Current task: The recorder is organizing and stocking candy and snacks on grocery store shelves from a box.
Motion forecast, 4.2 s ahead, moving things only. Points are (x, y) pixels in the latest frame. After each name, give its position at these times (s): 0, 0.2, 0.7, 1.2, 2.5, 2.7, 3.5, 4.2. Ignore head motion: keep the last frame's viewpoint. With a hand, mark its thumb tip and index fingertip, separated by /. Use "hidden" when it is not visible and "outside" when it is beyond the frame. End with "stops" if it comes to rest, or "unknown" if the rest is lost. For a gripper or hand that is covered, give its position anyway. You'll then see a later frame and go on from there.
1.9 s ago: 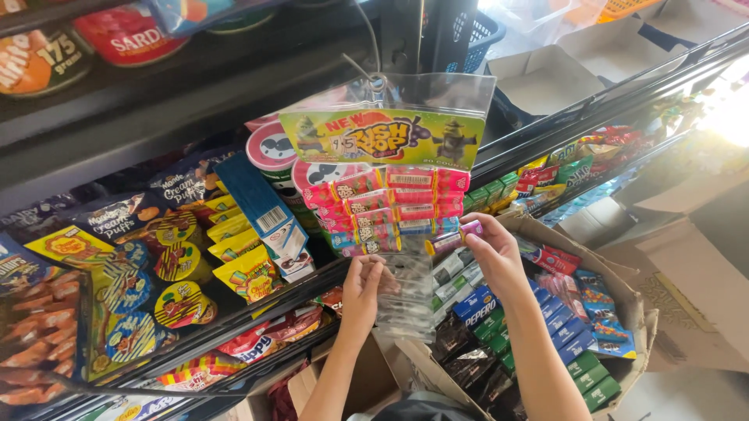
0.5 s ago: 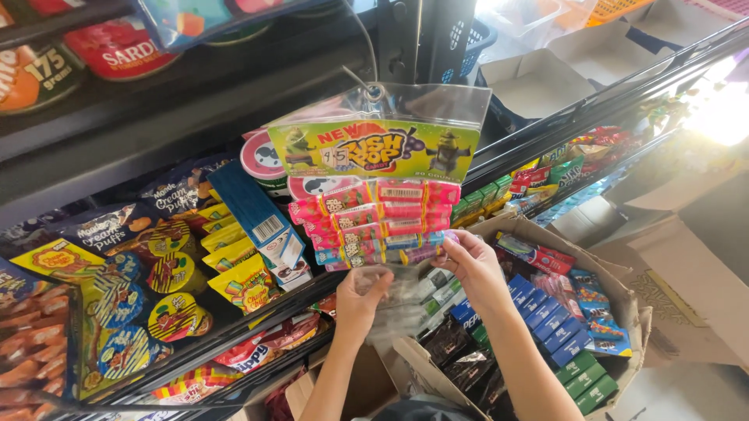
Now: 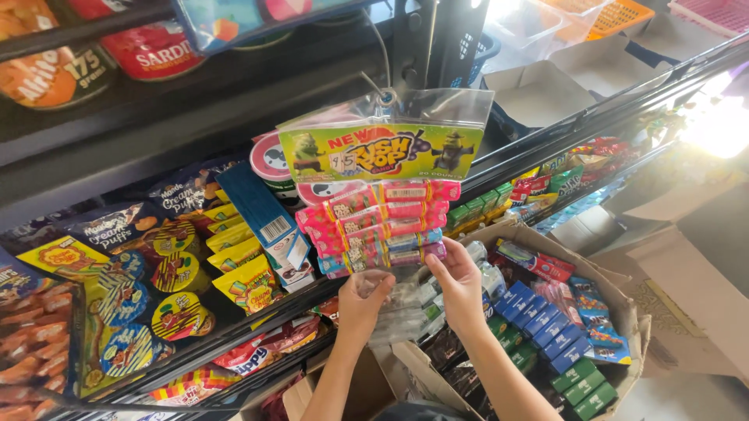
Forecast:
Push Pop candy display pack: (380, 201) (374, 197) (376, 199) (380, 202) (377, 230) (380, 235) (375, 225) (362, 230)
purple Push Pop candy tube: (419, 253) (412, 251) (415, 270) (415, 270) (431, 306) (437, 315) (444, 317) (437, 312)
left hand: (391, 279)/(385, 276) (387, 280)/(382, 277) (381, 292)/(381, 287) (374, 303)/(375, 296) (371, 333)/(371, 325) (374, 343)/(372, 332) (381, 356)/(384, 345) (377, 354)/(379, 344)
right hand: (429, 258)/(432, 237) (423, 254)/(422, 236) (455, 135)/(486, 85) (314, 57)/(363, 56) (347, 57)/(397, 97) (343, 58)/(391, 95) (356, 37)/(398, 45) (343, 78)/(374, 82)

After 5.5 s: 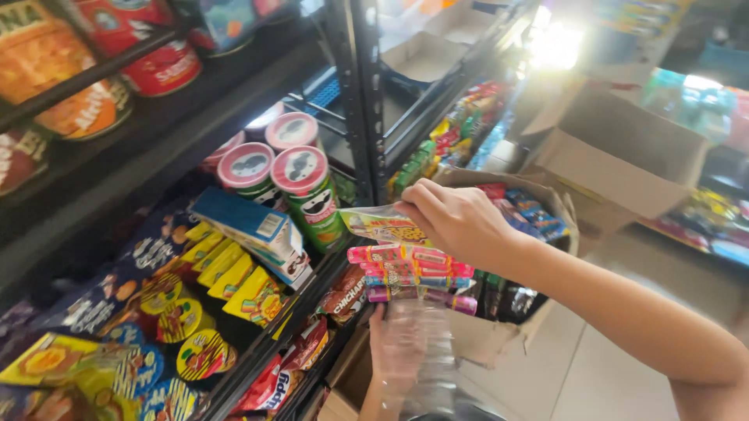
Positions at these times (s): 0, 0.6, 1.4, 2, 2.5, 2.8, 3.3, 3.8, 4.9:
Push Pop candy display pack: (407, 260) (462, 264) (536, 249) (520, 243) (519, 244) (522, 242) (520, 237) (508, 245) (530, 254)
purple Push Pop candy tube: (452, 301) (493, 324) (554, 307) (524, 295) (532, 297) (531, 290) (527, 287) hidden hidden
left hand: (380, 309)/(411, 312) (446, 305)/(448, 292) (515, 283)/(521, 275) (504, 270)/(493, 268) (537, 277)/(511, 276) (518, 277)/(518, 273) (515, 266)/(498, 268) (520, 270)/(498, 269) (520, 271)/(502, 254)
right hand: (399, 216)/(411, 205) (478, 191)/(489, 195) (547, 188)/(548, 197) (537, 190)/(537, 196) (533, 201)/(532, 204) (535, 200)/(535, 200) (532, 195)/(530, 193) (534, 261)/(524, 250) (570, 251)/(570, 198)

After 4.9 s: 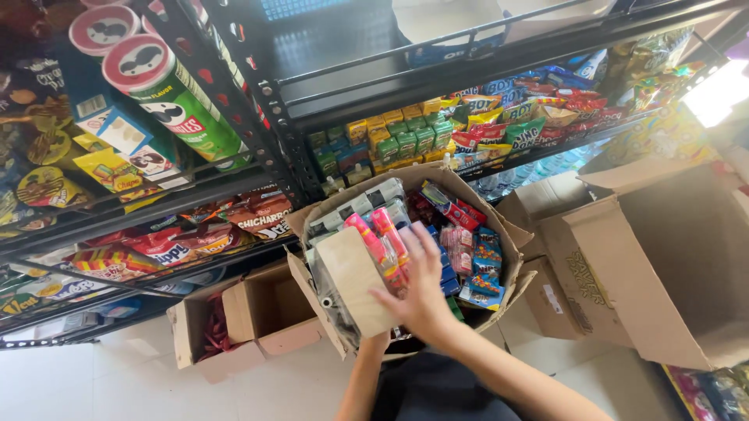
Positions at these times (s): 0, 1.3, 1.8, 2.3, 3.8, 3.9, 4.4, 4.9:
Push Pop candy display pack: (363, 267) (448, 190) (410, 201) (418, 207) stops
left hand: (373, 279)/(380, 255) (433, 293)/(426, 264) (341, 299)/(336, 287) (327, 362)/(324, 357) (381, 338)/(359, 321) (342, 339)/(324, 334) (326, 341)/(352, 349) (354, 358)/(331, 341)
right hand: (375, 286)/(398, 236) (447, 195)/(449, 192) (408, 215)/(428, 201) (454, 198)/(456, 192) (448, 332)/(450, 298) (439, 334)/(437, 302) (432, 326)/(426, 297) (429, 323)/(423, 293)

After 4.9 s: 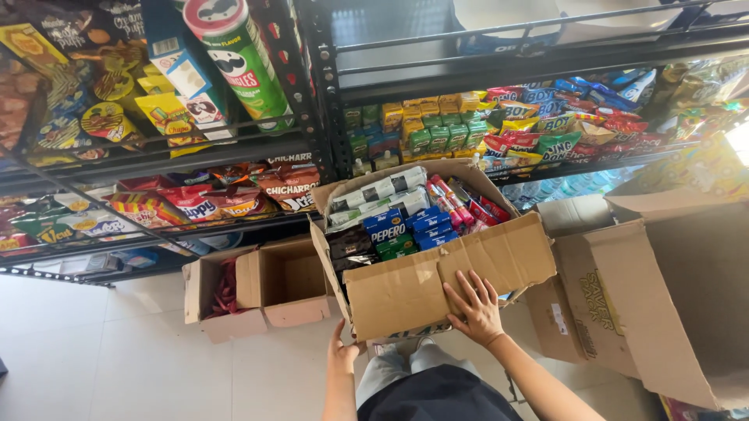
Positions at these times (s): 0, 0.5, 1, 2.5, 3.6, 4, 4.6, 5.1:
cardboard box filled with Pepero and snacks: (424, 246) (423, 251) (425, 249) (441, 217) (428, 235) (425, 242) (432, 243) (444, 249)
left hand: (364, 339)/(344, 319) (307, 325)/(318, 324) (392, 285)/(385, 269) (348, 221)/(310, 224) (350, 197)/(340, 199) (350, 207)/(347, 214) (358, 224)/(356, 232) (372, 235)/(372, 237)
right hand: (447, 314)/(445, 284) (449, 316)/(448, 287) (451, 314)/(448, 285) (466, 213)/(464, 198) (448, 171)/(454, 174) (454, 176)/(463, 186) (466, 185)/(461, 188) (482, 185)/(477, 186)

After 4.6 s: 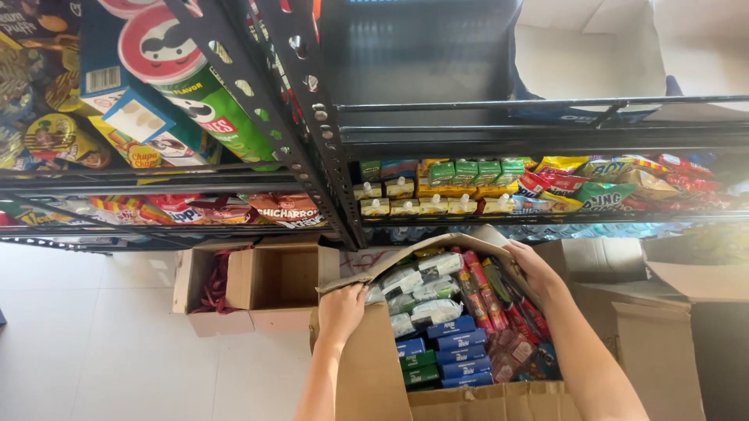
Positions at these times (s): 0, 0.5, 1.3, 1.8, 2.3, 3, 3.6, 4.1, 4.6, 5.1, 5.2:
cardboard box filled with Pepero and snacks: (451, 339) (462, 352) (455, 345) (441, 333) (440, 322) (456, 324) (455, 330) (451, 327) (436, 325) (450, 329) (456, 327)
left hand: (365, 288)/(362, 294) (380, 308)/(379, 308) (368, 294)/(366, 292) (318, 268)/(310, 268) (344, 290)/(301, 271) (374, 278)/(383, 262) (377, 302)/(385, 282) (433, 260)/(415, 238) (432, 271)/(433, 245) (433, 273)/(438, 248) (436, 273)/(442, 249)
right hand: (503, 246)/(495, 249) (523, 251)/(515, 250) (529, 248)/(519, 243) (509, 252)/(507, 253) (506, 246)/(507, 247) (534, 260)/(528, 226) (470, 294)/(463, 271) (485, 297)/(482, 271) (581, 345)/(567, 354) (606, 367)/(598, 346) (597, 372)/(585, 339)

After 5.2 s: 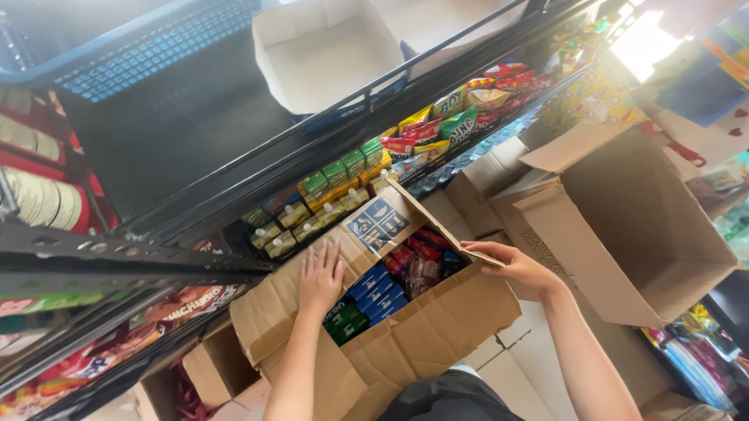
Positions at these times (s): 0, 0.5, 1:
left hand: (340, 263)/(335, 240) (363, 253)/(353, 233) (440, 304)/(425, 298)
right hand: (482, 269)/(467, 248) (439, 258)/(407, 248) (426, 282)/(390, 232)

